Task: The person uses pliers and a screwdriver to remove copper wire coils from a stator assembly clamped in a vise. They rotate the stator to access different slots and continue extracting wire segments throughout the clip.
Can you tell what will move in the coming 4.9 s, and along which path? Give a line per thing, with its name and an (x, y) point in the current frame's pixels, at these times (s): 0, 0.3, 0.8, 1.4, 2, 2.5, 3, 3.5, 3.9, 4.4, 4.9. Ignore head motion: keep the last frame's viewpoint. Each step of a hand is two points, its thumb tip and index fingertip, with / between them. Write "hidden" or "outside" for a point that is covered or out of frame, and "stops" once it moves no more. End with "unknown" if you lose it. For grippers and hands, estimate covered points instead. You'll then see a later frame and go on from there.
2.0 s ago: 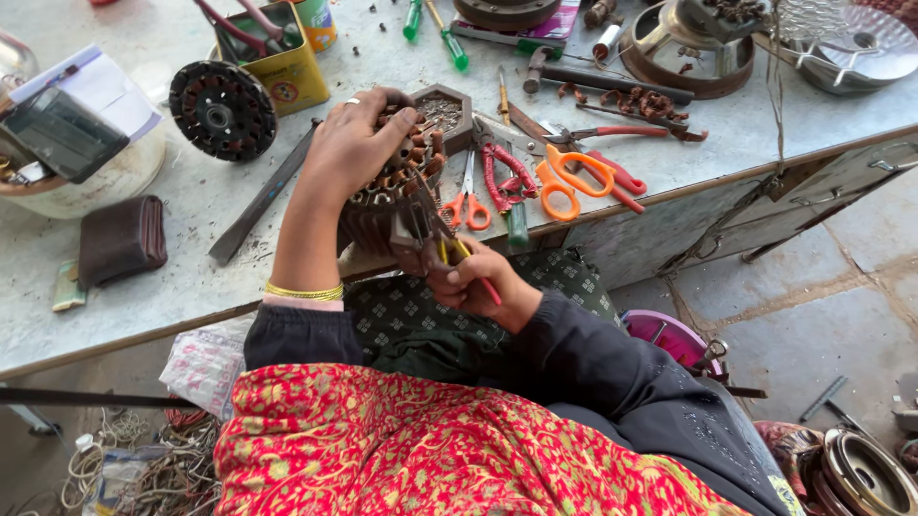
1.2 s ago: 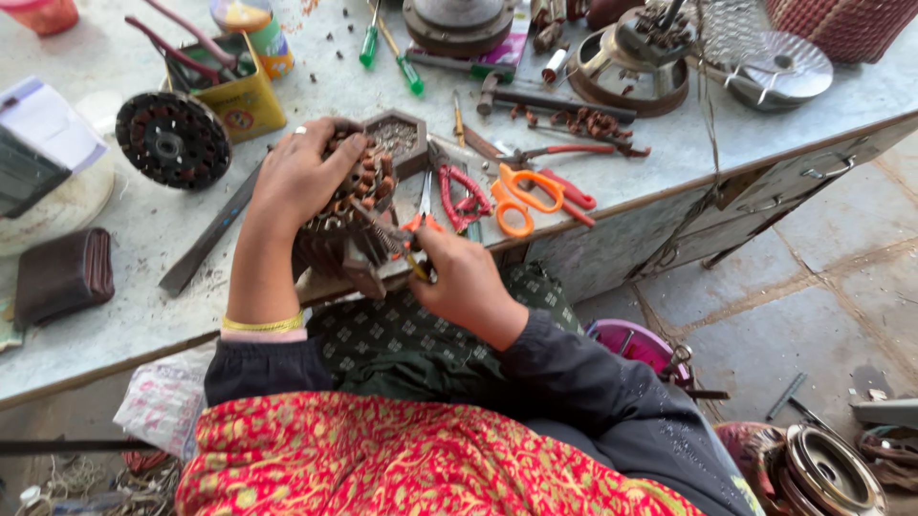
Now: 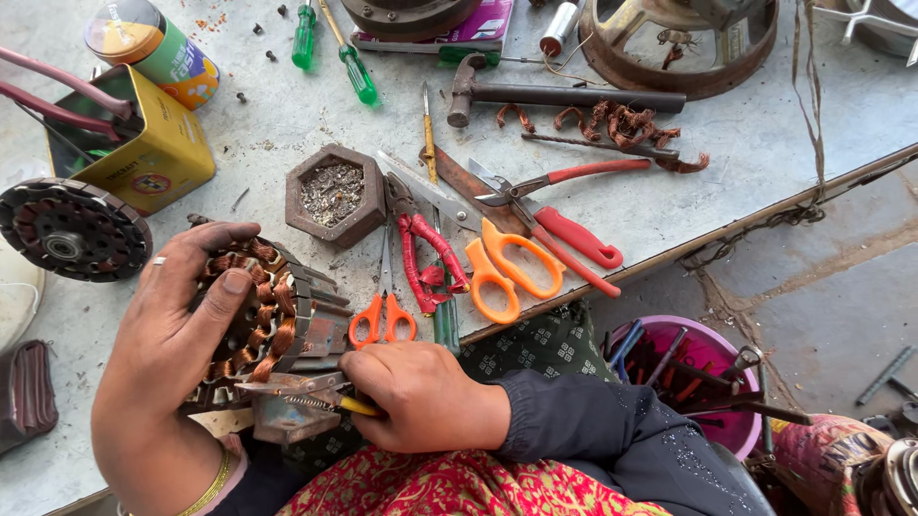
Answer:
long-nose pliers with yellow and red handles: (324, 393) (324, 393) (337, 395) (344, 382) (330, 390) (332, 395) (331, 423) (325, 431) (322, 428) (307, 440) (340, 391)
copper-wound stator in finned housing: (251, 322) (252, 321) (247, 326) (231, 316) (231, 316) (231, 316) (231, 316) (231, 316) (239, 316) (256, 298) (258, 292)
left hand: (242, 275)/(243, 235) (239, 275)/(240, 235) (236, 280)/(237, 236) (229, 440)/(218, 432) (435, 449)/(446, 396) (410, 433)/(441, 384) (385, 465)/(444, 408) outside (208, 278)/(209, 229) (235, 255)/(239, 220) (238, 252)/(243, 211)
right hand: (361, 418)/(349, 372) (359, 413)/(347, 370) (359, 410)/(351, 373) (365, 411)/(362, 370) (345, 430)/(359, 388) (327, 437)/(359, 391) (404, 434)/(332, 423) (369, 428)/(321, 472) (357, 437)/(336, 472) (345, 472)/(338, 483) (343, 431)/(351, 425)

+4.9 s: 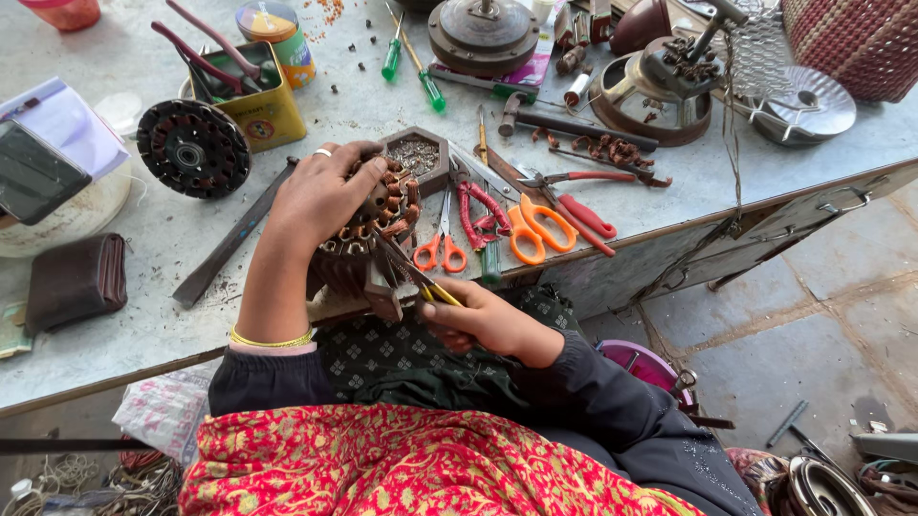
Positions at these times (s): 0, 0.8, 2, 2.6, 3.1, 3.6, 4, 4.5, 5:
long-nose pliers with yellow and red handles: (425, 284) (430, 279) (421, 282) (419, 279) (422, 277) (408, 281) (410, 285) (410, 272) (408, 270)
copper-wound stator in finned housing: (363, 212) (362, 215) (346, 209) stops
twisted copper coil piece: hidden hidden (379, 236) (371, 250) (376, 220) (376, 233) (370, 245) (377, 214) (374, 209)
left hand: (377, 167)/(370, 149) (372, 162)/(364, 148) (362, 158)/(355, 145) (361, 163)/(352, 146) (389, 174)/(353, 146) (395, 186)/(357, 151) stops
right hand: (425, 312)/(425, 315) (427, 306)/(428, 311) (425, 299)/(432, 292) (437, 301)/(433, 275) (426, 306)/(428, 312) (413, 306)/(416, 293) (421, 305)/(424, 288) (428, 326)/(410, 313) (409, 310)/(407, 309)

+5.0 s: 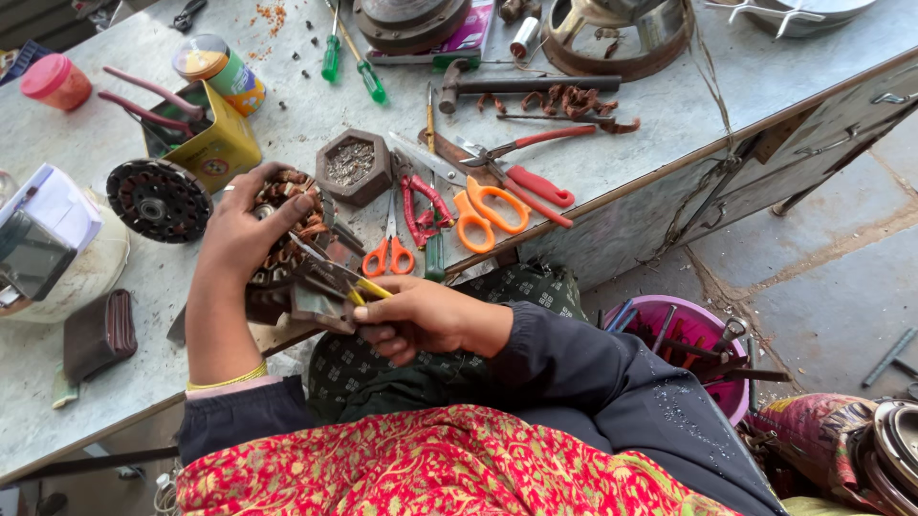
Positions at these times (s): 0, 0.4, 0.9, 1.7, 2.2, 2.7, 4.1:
long-nose pliers with yellow and red handles: (353, 282) (359, 283) (358, 293) (515, 105) (518, 104) (514, 113) (511, 94)
twisted copper coil piece: (304, 231) (314, 231) (307, 248) (512, 56) (516, 60) (519, 65) (528, 31)
right hand: (359, 321)/(360, 319) (368, 314)/(372, 311) (363, 318)/(361, 304) (512, 106)/(482, 104) (519, 95)/(499, 104) (519, 98)/(500, 105) (498, 113)/(489, 109)

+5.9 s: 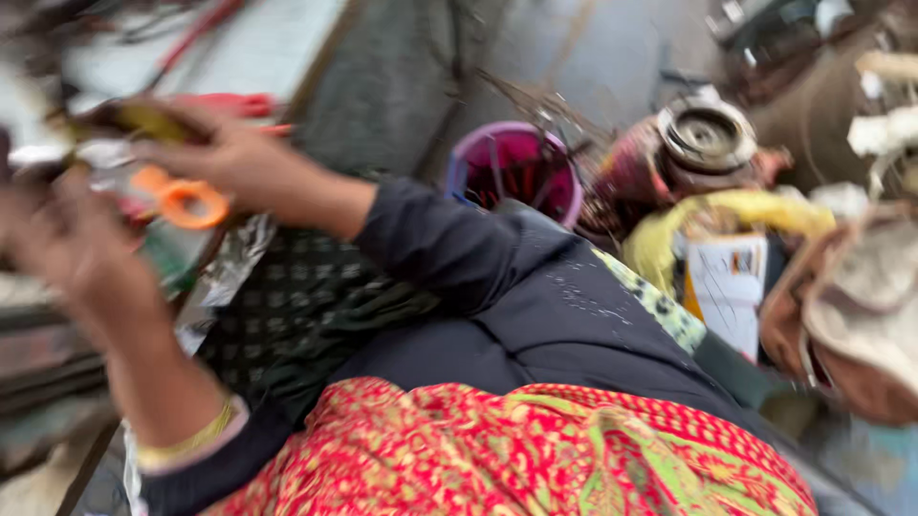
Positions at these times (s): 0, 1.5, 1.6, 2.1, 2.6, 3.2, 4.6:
long-nose pliers with yellow and red handles: (122, 120) (200, 249) (193, 259) (199, 272) (202, 296) (181, 327) (9, 331)
left hand: (82, 192)/(42, 165) outside outside (19, 324)/outside (22, 356)/outside outside outside
right hand: (145, 150)/(130, 112) (220, 279)/(178, 264) (217, 290)/(174, 272) (224, 301)/(186, 286) (229, 325)/(190, 310) (204, 347)/(183, 330) (41, 334)/(57, 368)

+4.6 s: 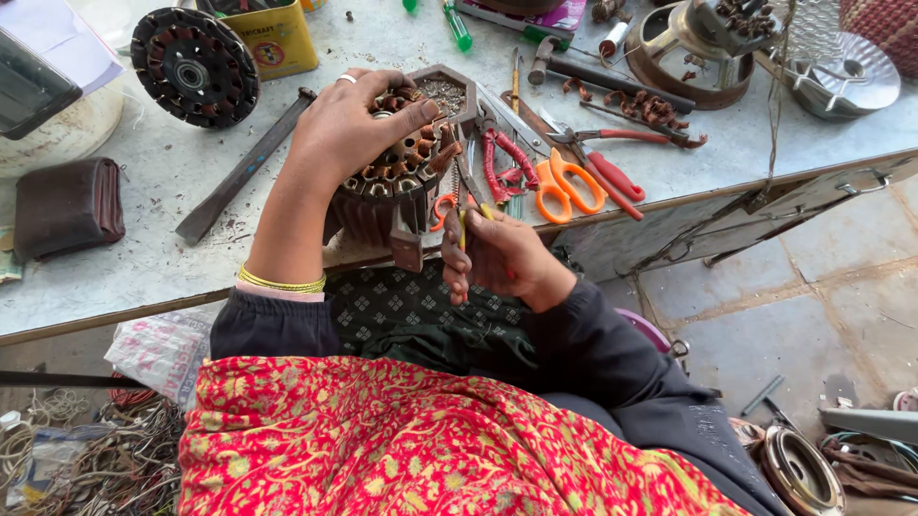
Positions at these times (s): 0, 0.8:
long-nose pliers with yellow and red handles: (468, 198) (662, 88)
curled copper coil piece: (448, 152) (653, 42)
right hand: (479, 213)/(459, 237) (658, 99)/(661, 97)

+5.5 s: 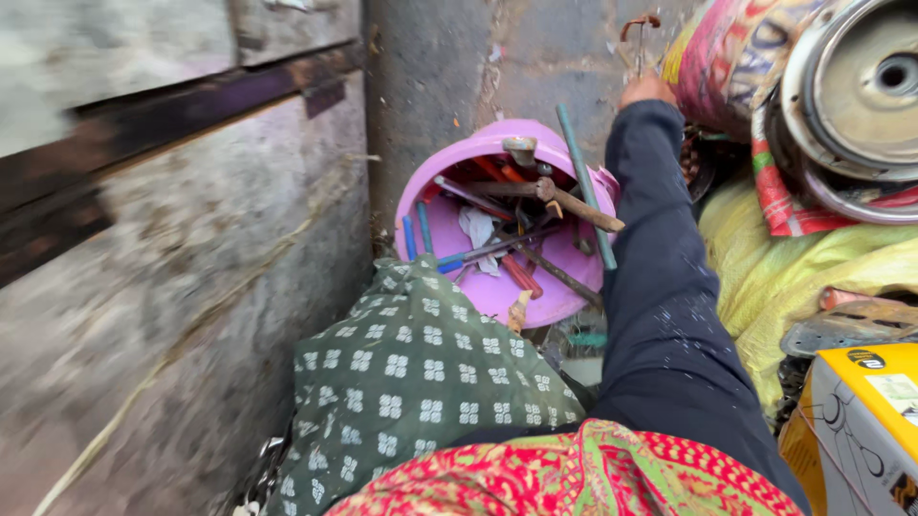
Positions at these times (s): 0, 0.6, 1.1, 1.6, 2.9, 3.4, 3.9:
long-nose pliers with yellow and red handles: (641, 69) (594, 430) outside outside outside outside outside
curled copper coil piece: (640, 26) outside outside outside outside outside hidden
left hand: (112, 431)/(32, 429) outside outside outside outside outside outside
right hand: (559, 29)/(568, 43) (581, 452)/(562, 416) outside outside (14, 298)/outside outside outside

